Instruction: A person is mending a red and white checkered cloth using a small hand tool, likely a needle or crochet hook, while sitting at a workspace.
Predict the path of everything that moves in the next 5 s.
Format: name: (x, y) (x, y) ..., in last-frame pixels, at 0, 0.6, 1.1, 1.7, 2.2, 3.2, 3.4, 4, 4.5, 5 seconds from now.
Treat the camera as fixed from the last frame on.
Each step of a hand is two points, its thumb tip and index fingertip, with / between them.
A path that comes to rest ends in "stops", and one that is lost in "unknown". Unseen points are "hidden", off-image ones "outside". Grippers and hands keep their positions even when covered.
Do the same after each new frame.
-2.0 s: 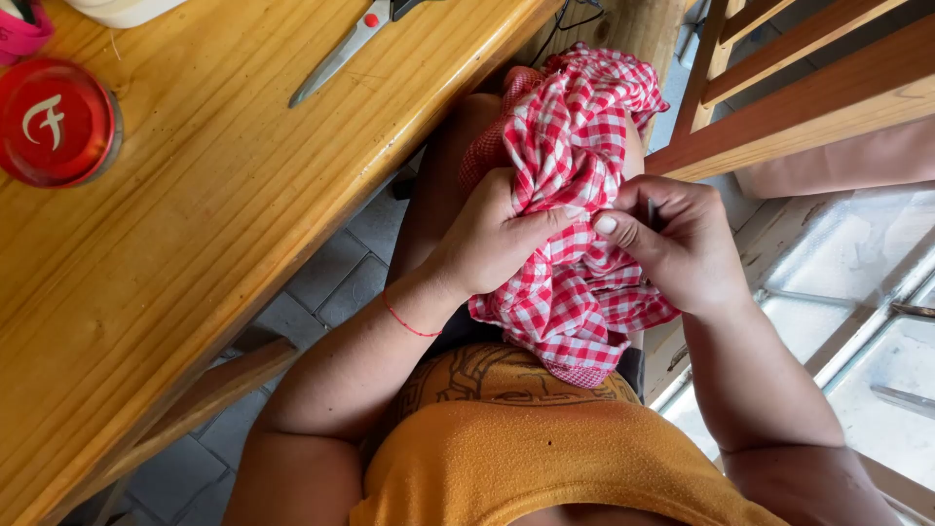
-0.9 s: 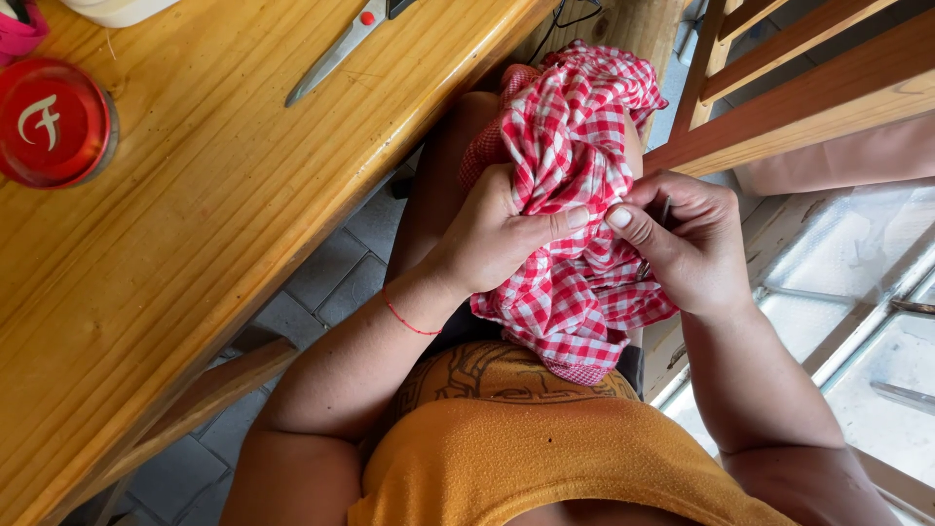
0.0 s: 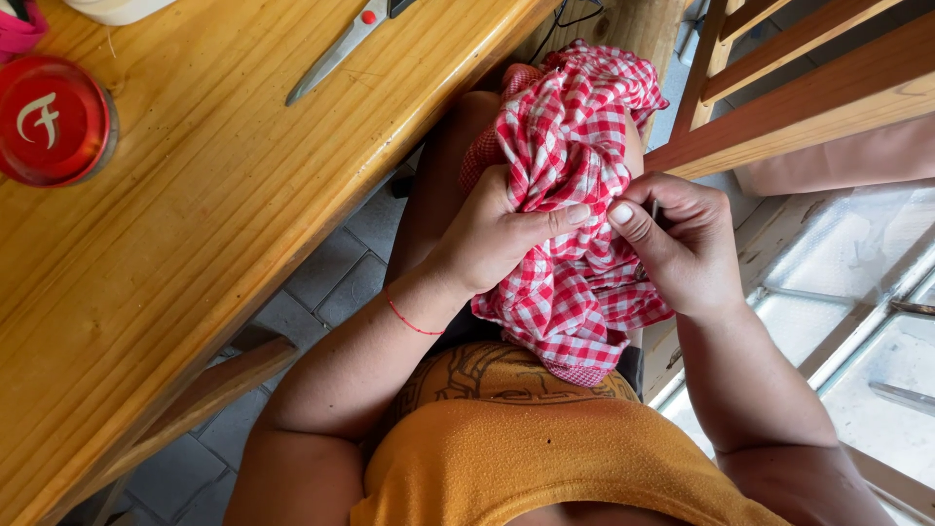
small metal hand tool: (653, 213) (644, 218) (635, 223) (636, 224) (640, 225) stops
left hand: (596, 211)/(603, 187) (597, 216)/(599, 190) (592, 220)/(599, 202) (593, 220)/(593, 202) (592, 219)/(586, 209) (591, 221)/(593, 199) (590, 220)/(591, 199) (591, 221)/(598, 196) (591, 222)/(591, 208) (588, 226)/(598, 204)
right hand: (611, 204)/(613, 228) (602, 214)/(632, 176) (611, 226)/(612, 222) (606, 229)/(610, 222) (604, 229)/(611, 219) (602, 228)/(610, 220) (599, 227)/(612, 218) (600, 230)/(611, 218) (597, 227)/(615, 219) (603, 235)/(613, 222)

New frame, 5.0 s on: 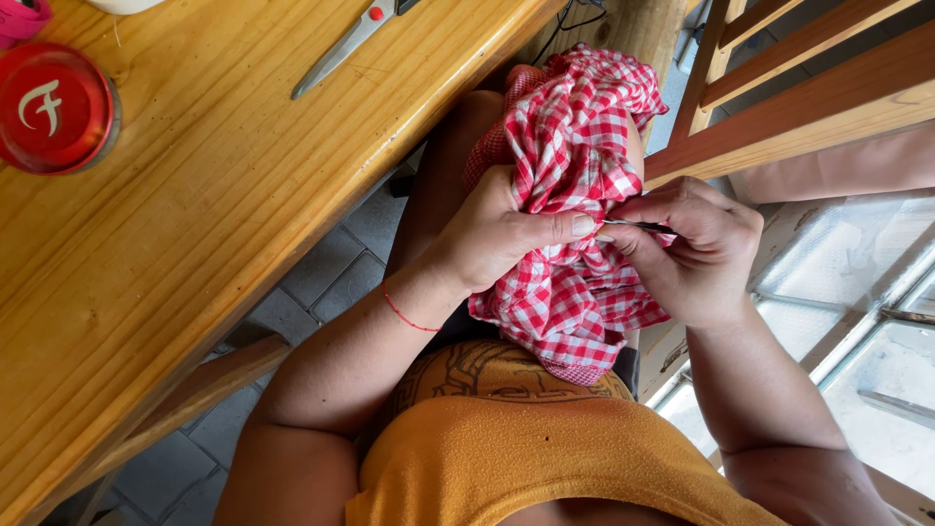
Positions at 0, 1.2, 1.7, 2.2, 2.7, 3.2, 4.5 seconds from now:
small metal hand tool: (646, 225) (644, 227) (646, 228) (648, 229) (648, 229) (648, 223) (674, 222)
left hand: (590, 225)/(600, 204) (590, 227)/(573, 227) (593, 230)/(597, 212) (593, 227)/(576, 226) (592, 229)/(586, 221) (587, 226)/(555, 234) (601, 209)/(602, 197)
right hand: (604, 234)/(615, 222) (599, 234)/(613, 225) (602, 239)/(616, 224) (603, 237)/(619, 222) (600, 240)/(619, 223) (605, 237)/(621, 222) (600, 209)/(613, 220)

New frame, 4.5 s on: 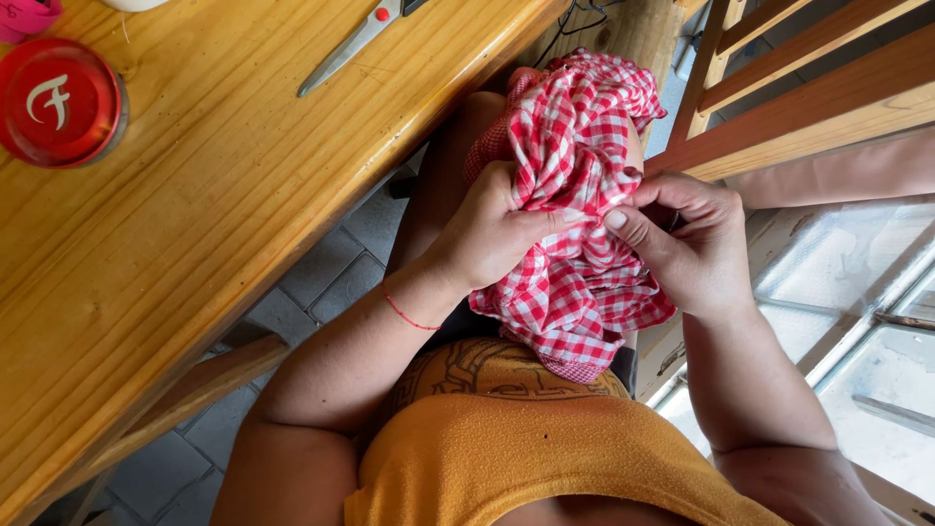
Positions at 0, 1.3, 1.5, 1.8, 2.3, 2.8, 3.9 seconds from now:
red and white checkered cloth: (577, 200) (586, 191) (582, 213) (596, 217) (595, 211) (590, 213) (580, 218)
small metal hand tool: (673, 221) (638, 271) (633, 279) hidden hidden hidden (640, 238)
left hand: (601, 206)/(603, 196) (570, 280)/(578, 236) (568, 175)/(588, 164) (598, 196)/(584, 182) (578, 190)/(582, 184) (572, 194)/(559, 203) (569, 186)/(570, 187)
right hand: (600, 207)/(613, 219) (571, 204)/(589, 200) (587, 210)/(597, 231) (617, 199)/(626, 215) (628, 192)/(632, 203) (653, 153)/(691, 156) (577, 189)/(582, 174)

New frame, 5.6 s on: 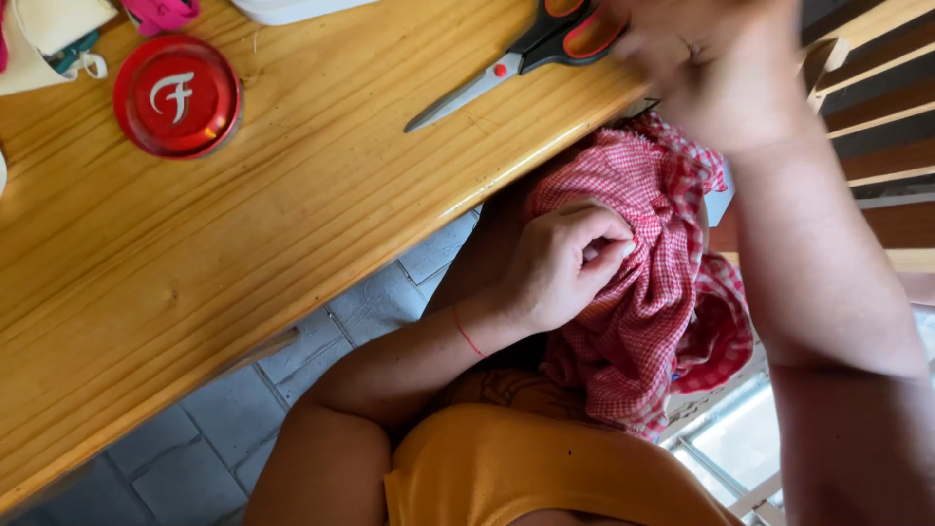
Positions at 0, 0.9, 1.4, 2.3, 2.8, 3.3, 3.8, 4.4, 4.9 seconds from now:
red and white checkered cloth: (650, 263) (657, 257) (639, 261) (628, 262) (625, 264) (624, 267) (618, 265) (611, 263) (608, 258)
scissors with red and black handles: (501, 70) (686, 279) (688, 279) (679, 276) (681, 280) (700, 264) (691, 264) (681, 285) (680, 246)
left hand: (629, 239)/(625, 243) (645, 237)/(643, 246) (635, 240)/(632, 246) (623, 241)/(621, 249) (619, 244)/(615, 253) (613, 246)/(609, 253) (604, 259)/(602, 263) (602, 258)/(608, 260) (589, 270)/(597, 270)
right hand: (622, 27)/(612, 35) (684, 284)/(670, 272) (646, 253)/(648, 243) (638, 247)/(645, 244) (635, 253)/(641, 245) (659, 250)/(665, 242) (627, 249)/(635, 256) (630, 262)/(635, 264) (631, 241)/(652, 230)

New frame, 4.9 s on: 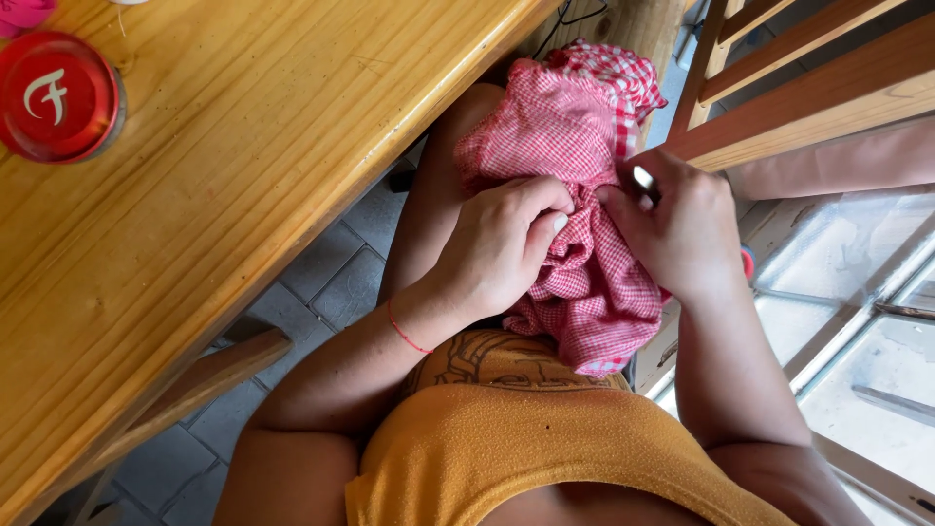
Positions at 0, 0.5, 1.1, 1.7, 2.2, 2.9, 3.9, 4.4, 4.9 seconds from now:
red and white checkered cloth: (581, 205) (541, 146) (570, 178) (584, 164) (587, 167) (590, 182) (587, 188) stops
scissors with red and black handles: (652, 191) (610, 37) (648, 197) (667, 169) (657, 187) (659, 174) (652, 205) stops
left hand: (563, 215)/(570, 215) (577, 222)/(595, 185) (563, 192)/(567, 149) (586, 175)/(585, 175) (585, 174)/(590, 165) (586, 167)/(584, 174) (582, 170)/(581, 180) stops
right hand: (605, 189)/(624, 177) (538, 28)/outside (578, 196)/(592, 189) (605, 151)/(609, 148) (588, 171)/(605, 173) (597, 166)/(609, 168) (606, 184)/(613, 177) stops

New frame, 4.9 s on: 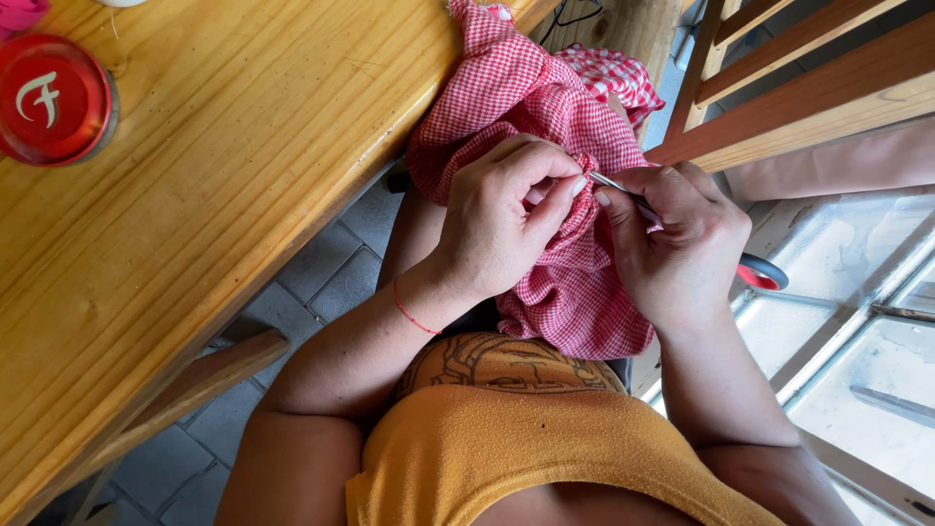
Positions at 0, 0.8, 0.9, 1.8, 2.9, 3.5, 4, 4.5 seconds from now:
scissors with red and black handles: (649, 209) (648, 214) (648, 213) (667, 192) (658, 214) stops
left hand: (577, 174)/(573, 187) (577, 180)/(572, 180) (576, 180)/(572, 180) (589, 183)/(595, 180) (580, 177)/(573, 188) (578, 177)/(580, 182) (580, 179)/(576, 192) (577, 183)/(576, 184)

